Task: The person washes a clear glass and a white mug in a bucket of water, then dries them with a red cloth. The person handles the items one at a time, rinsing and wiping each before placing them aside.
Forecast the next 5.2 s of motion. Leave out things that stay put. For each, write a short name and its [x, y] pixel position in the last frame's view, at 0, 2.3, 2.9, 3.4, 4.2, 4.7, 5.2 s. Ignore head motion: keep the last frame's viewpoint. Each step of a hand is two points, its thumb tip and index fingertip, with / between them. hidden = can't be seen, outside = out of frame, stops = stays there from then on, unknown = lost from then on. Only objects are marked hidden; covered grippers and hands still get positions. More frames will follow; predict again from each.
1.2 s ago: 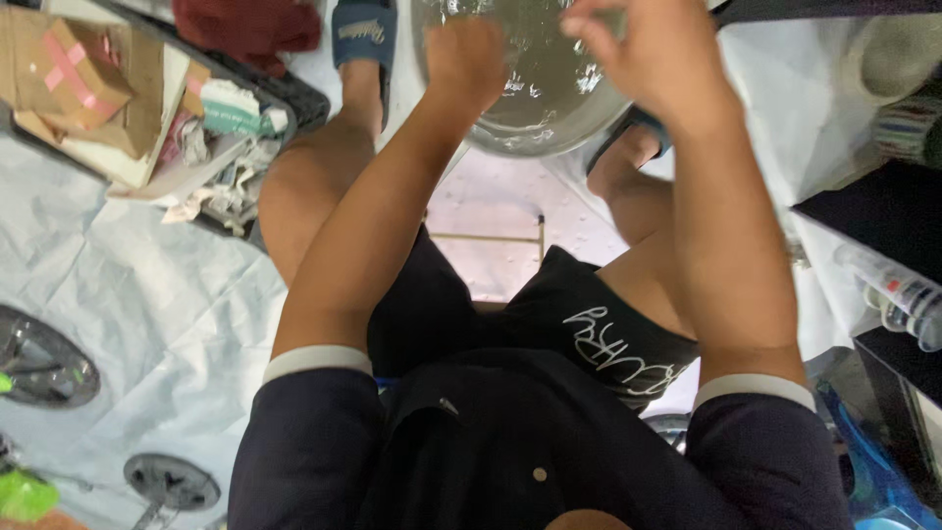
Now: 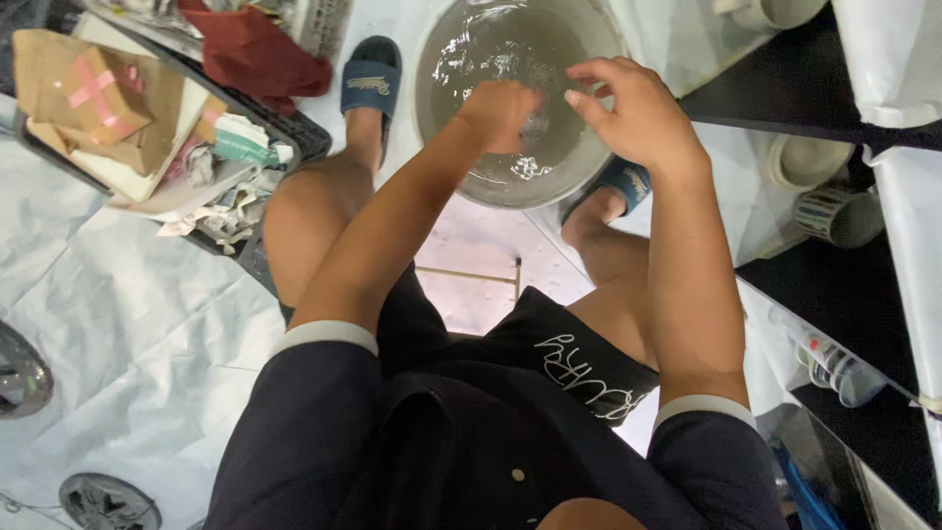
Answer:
clear glass: [527, 121] hidden [513, 114] [525, 103] outside hidden hidden
right hand: [571, 98]/[570, 71] [524, 149]/[529, 136] [536, 170]/[544, 158] [541, 142]/[555, 134] [600, 165]/[619, 137] [613, 140]/[617, 120] [629, 123]/[636, 97]

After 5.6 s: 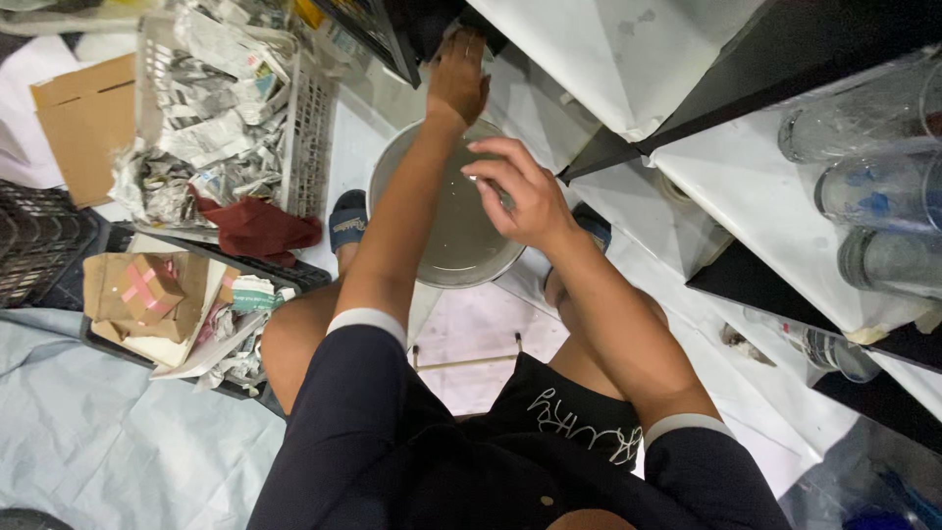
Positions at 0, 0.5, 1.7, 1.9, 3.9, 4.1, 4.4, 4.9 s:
pale green divided dish: hidden [473, 44] [447, 205] [446, 210] [466, 212] [459, 215] [450, 219] [438, 225]
left hand: [488, 77]/[483, 39] [480, 79]/[486, 63] [414, 188]/[399, 186] [412, 195]/[398, 192] unknown
right hand: [487, 178]/[474, 166] [490, 183]/[476, 172] [456, 191]/[463, 183] [456, 196]/[466, 194] [475, 202]/[482, 199] unknown

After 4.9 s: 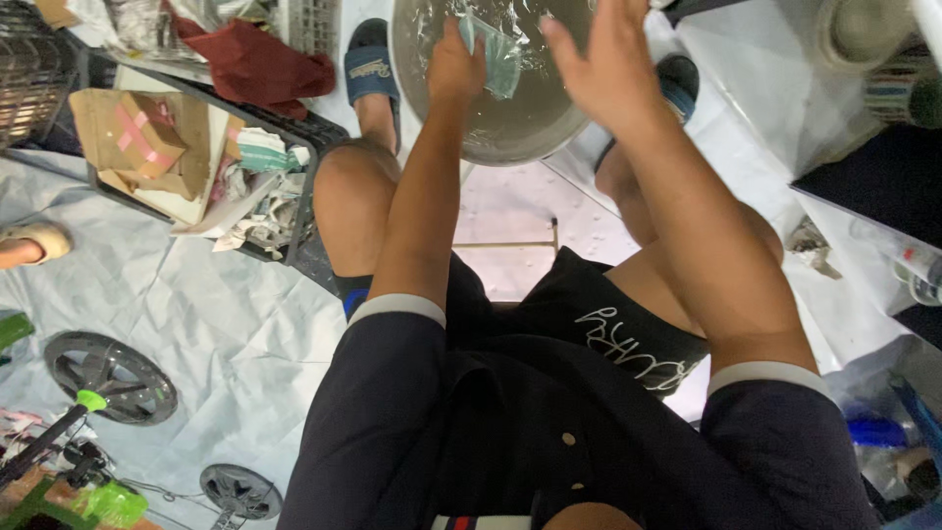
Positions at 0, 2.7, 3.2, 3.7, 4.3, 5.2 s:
pale green divided dish: [495, 56] [556, 27] [537, 30] [516, 33] [495, 58] outside
right hand: [548, 28]/outside outside outside [546, 26]/[556, 1] [561, 49]/[552, 18] outside

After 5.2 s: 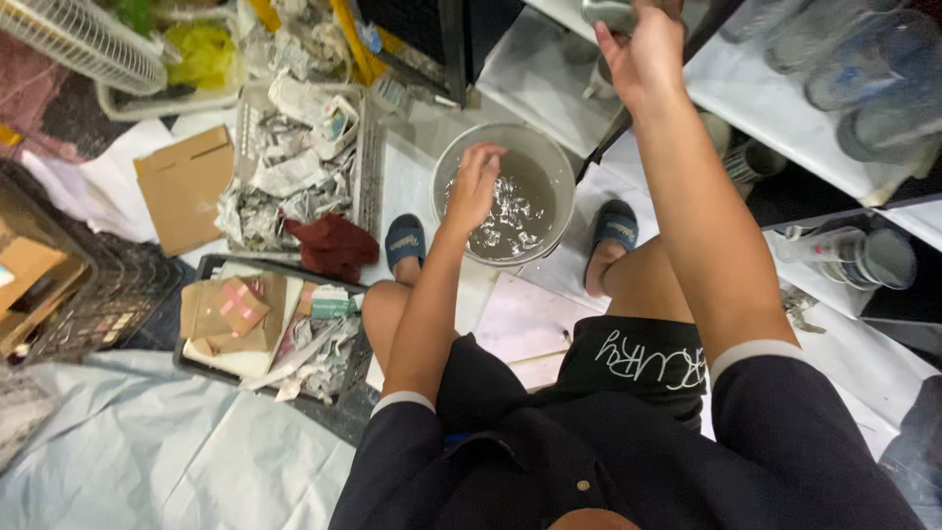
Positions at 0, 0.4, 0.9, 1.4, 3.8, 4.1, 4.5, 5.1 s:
white mug: [605, 77] [605, 77] [603, 82] [601, 87] [499, 204] [491, 200] [478, 197] [471, 197]
left hand: [494, 157]/[501, 150] [489, 159]/[492, 152] [484, 163]/[484, 154] [516, 199]/[514, 182] unknown

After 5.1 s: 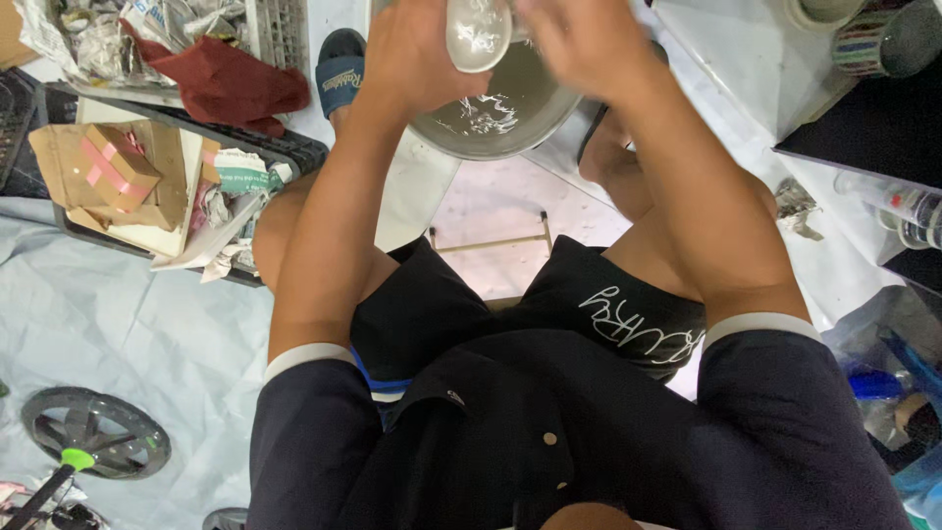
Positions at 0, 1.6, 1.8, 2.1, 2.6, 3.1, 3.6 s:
white mug: [477, 32] [472, 69] [464, 73] [456, 85] [416, 88] [448, 64] [482, 37]
left hand: [483, 67]/outside [467, 108]/[456, 43] [459, 116]/[447, 42] [451, 125]/[440, 38] [466, 72]/[463, 45] [464, 106]/[454, 41] [485, 80]/[458, 12]

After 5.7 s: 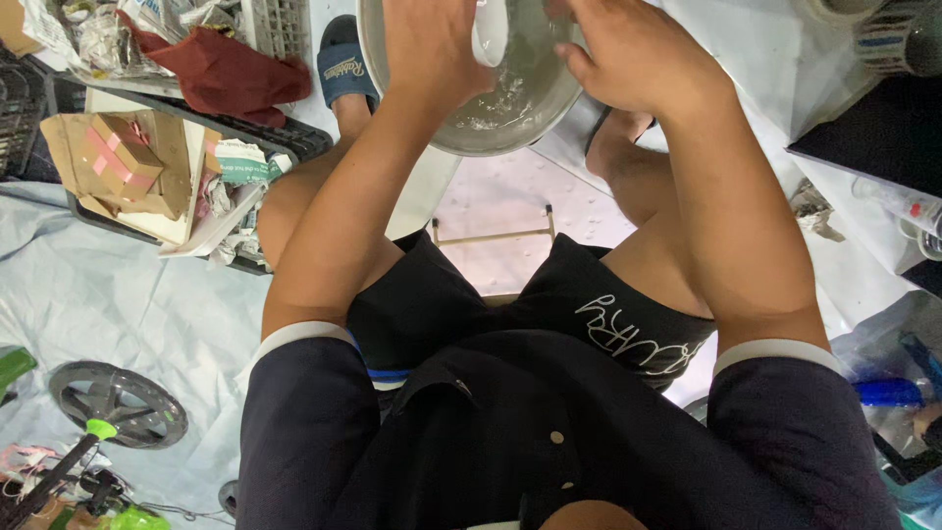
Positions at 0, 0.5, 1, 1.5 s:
white mug: [489, 29] [478, 16] [465, 1] outside
left hand: [483, 64]/outside [477, 24]/outside [493, 24]/outside [484, 56]/outside
right hand: [566, 49]/[558, 4] [556, 53]/outside [553, 63]/[533, 3] [533, 38]/outside

